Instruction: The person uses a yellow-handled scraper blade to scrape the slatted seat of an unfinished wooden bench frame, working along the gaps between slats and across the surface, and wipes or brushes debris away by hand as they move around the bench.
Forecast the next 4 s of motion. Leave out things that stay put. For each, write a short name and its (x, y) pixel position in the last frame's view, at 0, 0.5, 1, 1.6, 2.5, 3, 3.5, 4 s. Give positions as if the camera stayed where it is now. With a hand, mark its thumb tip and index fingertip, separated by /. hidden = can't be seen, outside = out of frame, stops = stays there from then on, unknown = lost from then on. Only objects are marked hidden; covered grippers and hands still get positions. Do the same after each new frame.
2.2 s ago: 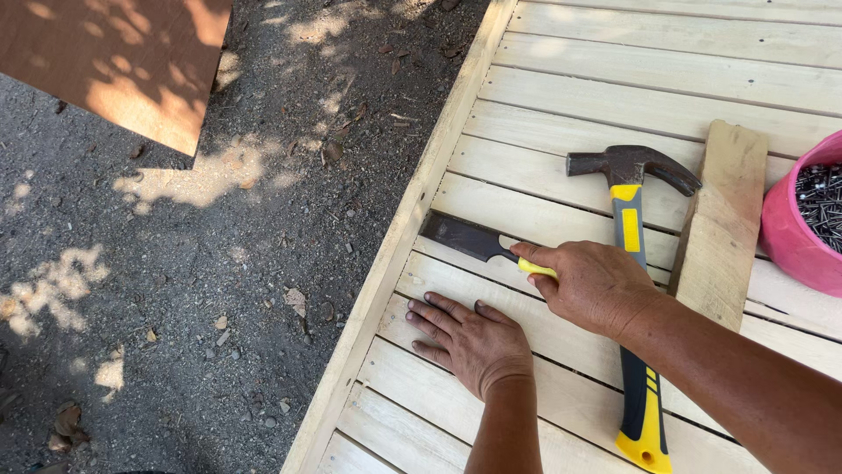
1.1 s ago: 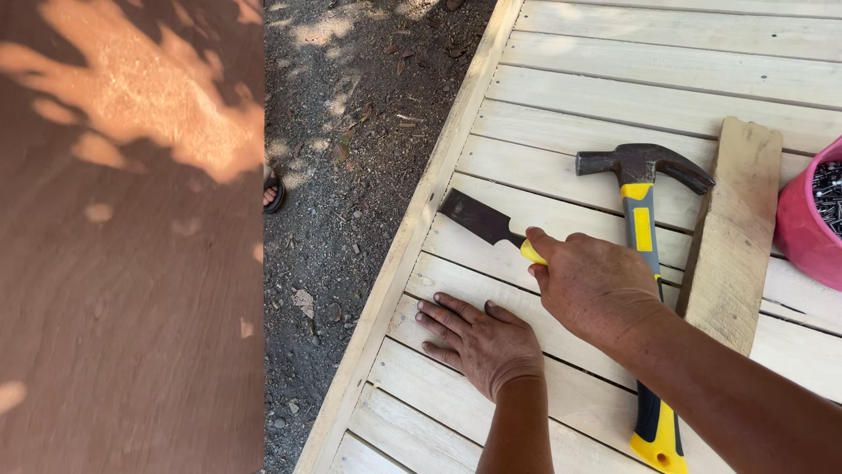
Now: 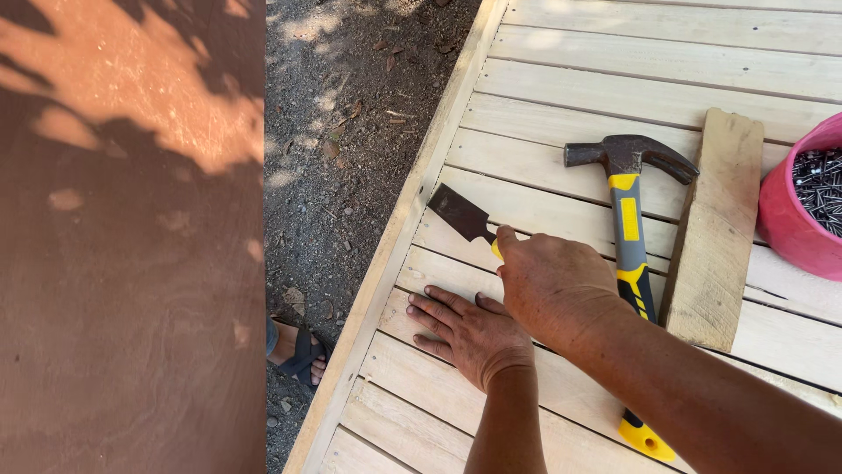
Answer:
yellow-handled chisel scraper: (482, 230) (473, 258) (479, 266) (490, 252) (490, 244) (496, 235) (485, 233) (488, 234)
right hand: (502, 276)/(510, 241) (507, 323)/(503, 260) (511, 307)/(510, 268) (522, 281)/(509, 245) (525, 272)/(517, 245) (530, 267)/(522, 239) (519, 263)/(508, 231) (518, 259)/(508, 230)

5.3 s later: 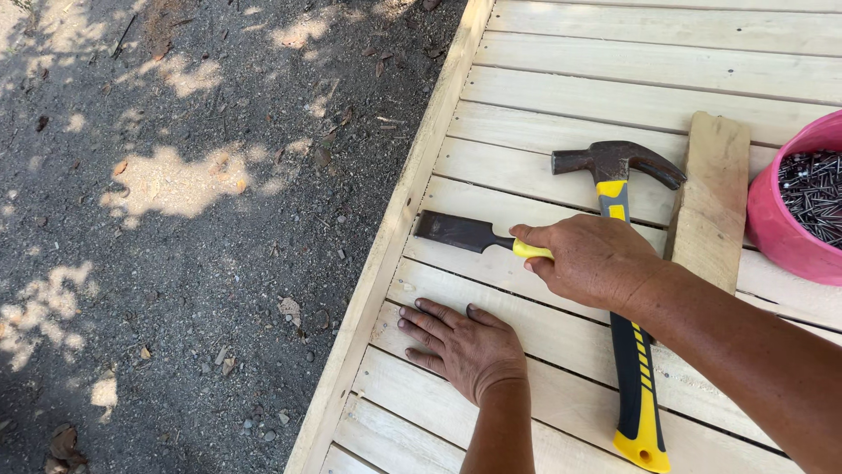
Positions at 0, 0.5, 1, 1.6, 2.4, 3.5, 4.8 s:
yellow-handled chisel scraper: (491, 237) (497, 226) (500, 221) (500, 232) (493, 209) (468, 235) (454, 258)
left hand: (470, 308)/(415, 302) (469, 309)/(415, 303) (470, 307)/(416, 301) (473, 309)/(418, 303) (473, 311)/(419, 305) (472, 301)/(415, 296) (497, 312)/(419, 295)
right hand: (527, 268)/(515, 237) (528, 255)/(519, 226) (534, 250)/(522, 221) (531, 264)/(523, 228) (516, 241)/(509, 207) (497, 289)/(498, 236) (477, 318)/(481, 259)

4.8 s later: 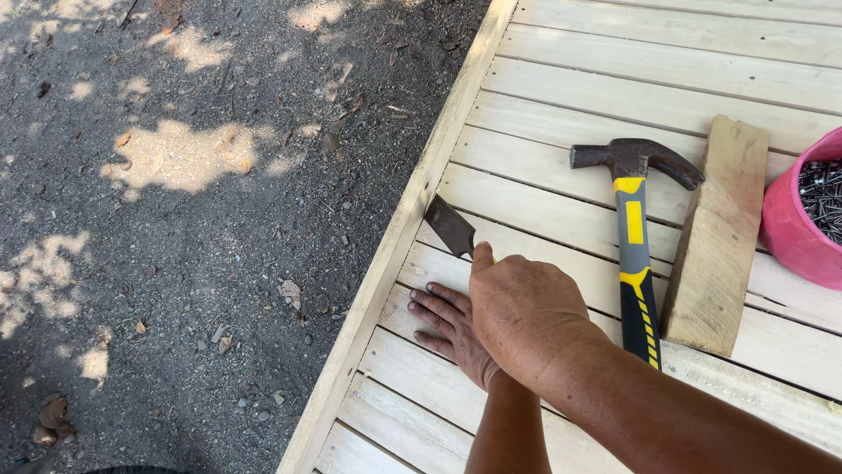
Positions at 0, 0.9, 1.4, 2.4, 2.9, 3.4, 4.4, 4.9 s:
yellow-handled chisel scraper: (467, 245) (477, 258) (563, 239) hidden hidden hidden hidden hidden
left hand: (502, 304)/(427, 282) (493, 295)/(430, 284) (492, 271)/(433, 249) unknown
right hand: (487, 305)/(494, 247) (497, 307)/(505, 265) (578, 322)/(601, 278) unknown

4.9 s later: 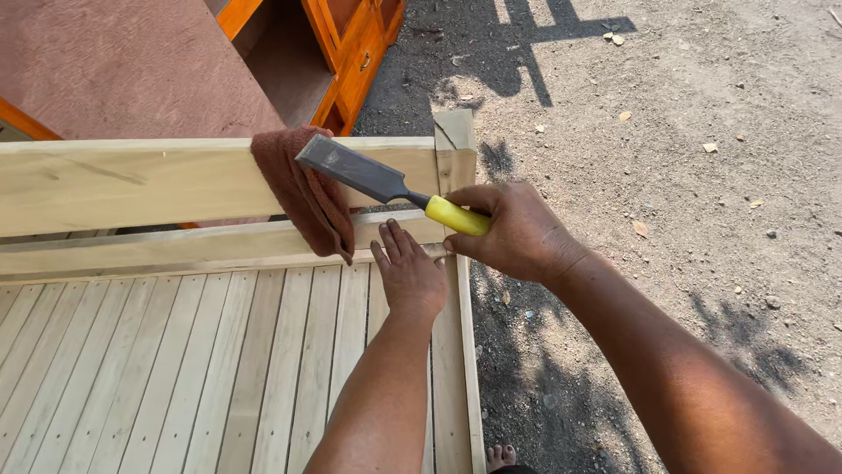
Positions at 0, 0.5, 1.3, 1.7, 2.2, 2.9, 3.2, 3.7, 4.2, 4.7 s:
yellow-handled chisel scraper: (405, 194) (436, 278) (439, 329) (433, 332) (439, 343) (420, 360) (420, 384) (417, 397) (416, 389) (416, 403)
left hand: (439, 261)/(399, 228) (458, 312)/(426, 276) (410, 356)/(394, 320) (408, 359)/(394, 323) (451, 348)/(428, 329) (427, 350)/(418, 314) (428, 370)/(418, 338) (419, 382)/(422, 349) (420, 374)/(431, 345) (419, 391)/(433, 361)
right hand: (450, 245)/(452, 207) (457, 330)/(465, 296) (451, 367)/(460, 352) (451, 364)/(454, 351) (442, 409)/(449, 374) (424, 386)/(409, 396) (423, 407)/(411, 402) (420, 415)/(409, 406) (419, 398)/(407, 398) (418, 417)/(404, 424)

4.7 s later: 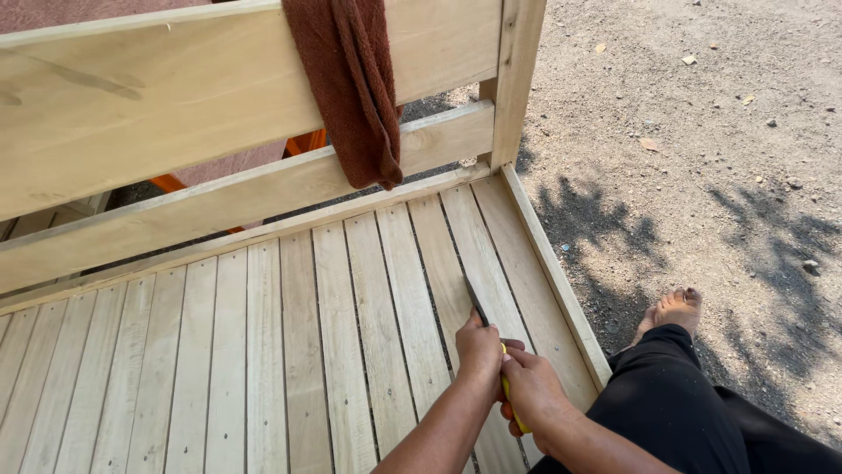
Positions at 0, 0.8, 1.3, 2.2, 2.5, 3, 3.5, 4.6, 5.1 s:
yellow-handled chisel scraper: (492, 345) (487, 332) (482, 323) (477, 308) (484, 320) (475, 288) (483, 312) (496, 331) (513, 318)
left hand: (491, 332)/(495, 300) (486, 322)/(489, 296) (481, 317)/(486, 287) (469, 297)/(480, 281) (478, 312)/(481, 280) (470, 280)/(481, 262) (479, 307)/(484, 278) (499, 329)/(499, 310) (520, 327)/(508, 322)
right hand: (503, 355)/(485, 370) (499, 345)/(483, 349) (497, 336)/(481, 337) (490, 318)/(471, 313) (495, 331)/(476, 331) (486, 295)/(469, 294) (496, 325)/(477, 325) (520, 362)/(509, 354) (539, 371)/(538, 324)

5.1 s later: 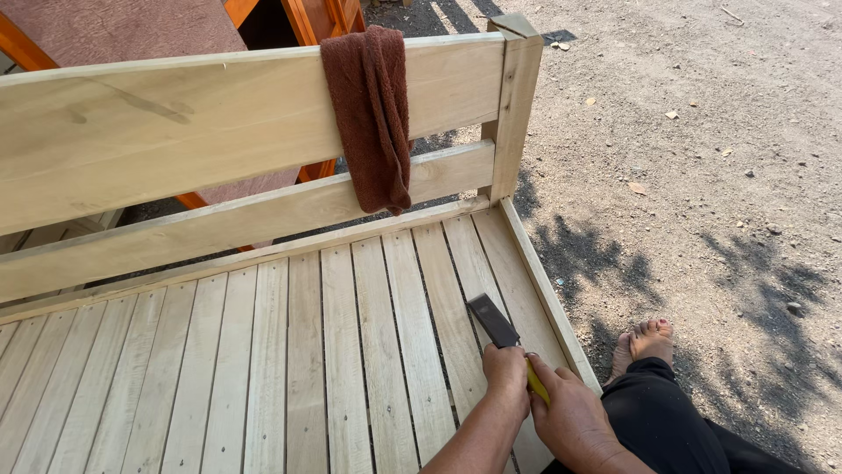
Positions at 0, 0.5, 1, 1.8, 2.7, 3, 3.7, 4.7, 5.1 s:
yellow-handled chisel scraper: (509, 345) (525, 332) (530, 317) (533, 272) (527, 261) (529, 258) (532, 266) (534, 269) (537, 276)
left hand: (516, 355)/(504, 350) (517, 357)/(495, 320) (531, 325)/(520, 292) (531, 282)/(507, 268) (526, 283)/(505, 257) (527, 281)/(506, 255) (527, 287)/(508, 262) (529, 291)/(510, 264) (534, 297)/(514, 270)
right hand: (534, 397)/(534, 351) (566, 374)/(556, 343) (565, 345)/(563, 326) (591, 243)/(596, 239) (581, 211)/(584, 211) (582, 209)/(583, 208) (584, 220)/(584, 222) (589, 223)/(587, 226) (595, 232)/(595, 234)

